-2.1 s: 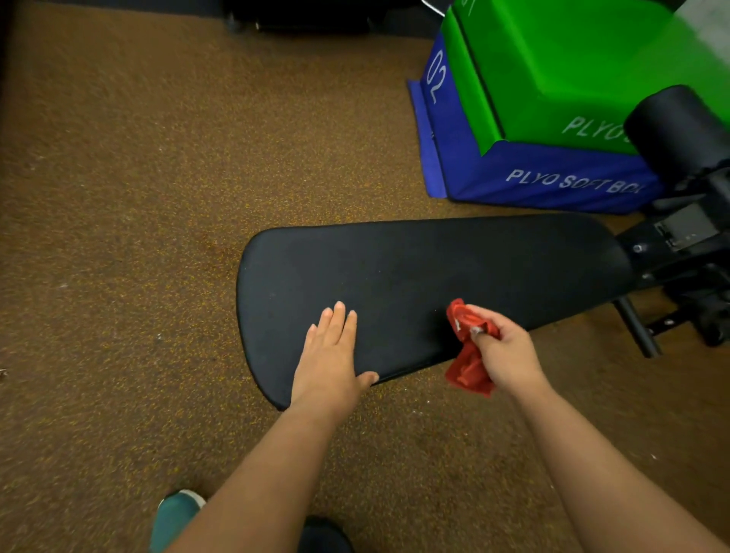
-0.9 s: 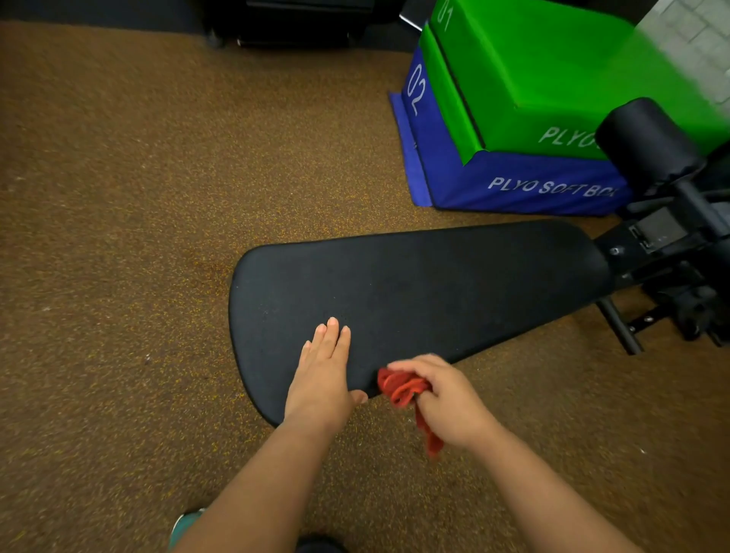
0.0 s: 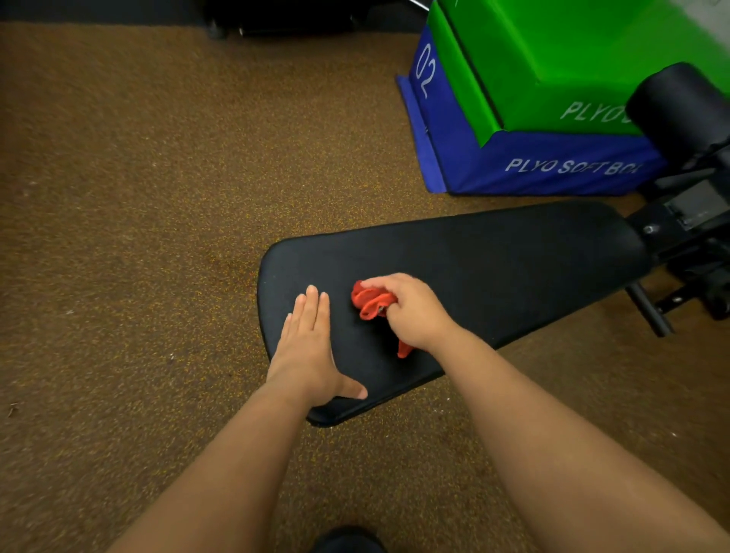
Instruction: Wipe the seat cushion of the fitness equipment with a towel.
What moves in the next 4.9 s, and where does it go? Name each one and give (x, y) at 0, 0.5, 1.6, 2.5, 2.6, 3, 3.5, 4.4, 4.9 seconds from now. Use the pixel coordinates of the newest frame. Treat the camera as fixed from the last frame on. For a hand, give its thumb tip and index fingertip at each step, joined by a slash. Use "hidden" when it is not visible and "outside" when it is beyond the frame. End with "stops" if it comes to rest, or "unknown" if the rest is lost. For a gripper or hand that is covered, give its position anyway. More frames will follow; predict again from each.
red towel: (374, 304) (385, 393) (433, 403) (322, 441) (397, 409) (545, 317) (443, 359) (396, 371) (409, 334)
left hand: (370, 389)/(321, 285) (364, 406)/(329, 287) (368, 404)/(379, 307) (342, 353)/(377, 306) (348, 358)/(378, 305) (364, 364)/(380, 303) (371, 365)/(380, 304) (405, 335)/(376, 325) (409, 315)/(428, 311)
right hand: (398, 305)/(363, 284) (415, 388)/(367, 377) (445, 416)/(419, 374) (341, 467)/(318, 398) (414, 434)/(394, 372) (565, 326)/(545, 295) (466, 372)/(442, 334) (407, 372)/(402, 331) (419, 320)/(435, 287)

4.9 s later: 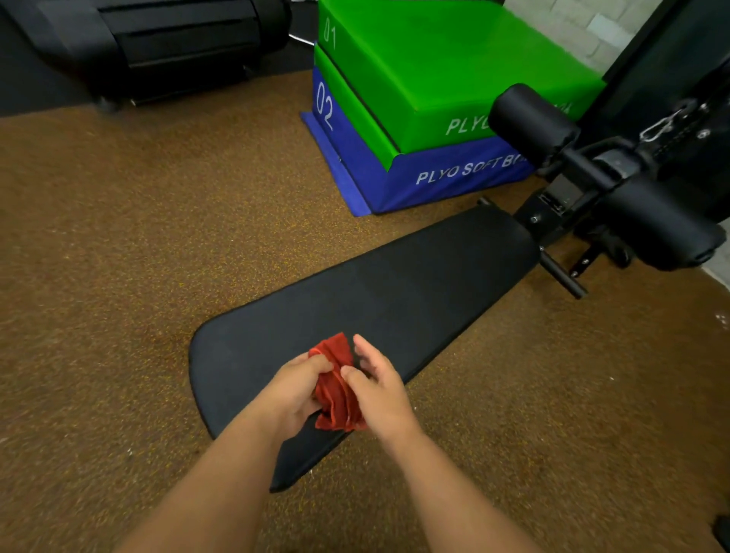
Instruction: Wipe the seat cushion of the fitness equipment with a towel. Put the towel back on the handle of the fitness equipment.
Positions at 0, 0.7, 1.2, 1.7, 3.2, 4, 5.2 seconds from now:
red towel: (335, 385) (365, 412) (505, 305) outside outside (690, 202) (672, 211)
left hand: (332, 368)/(347, 360) (365, 400)/(375, 383) (469, 284)/(498, 274) outside (702, 148)/(726, 142) (693, 187)/(698, 168) (649, 216)/(686, 178)
right hand: (341, 370)/(350, 335) (376, 435)/(376, 412) (527, 335)/(550, 327) outside outside (707, 195)/(720, 182) (665, 224)/(701, 192)

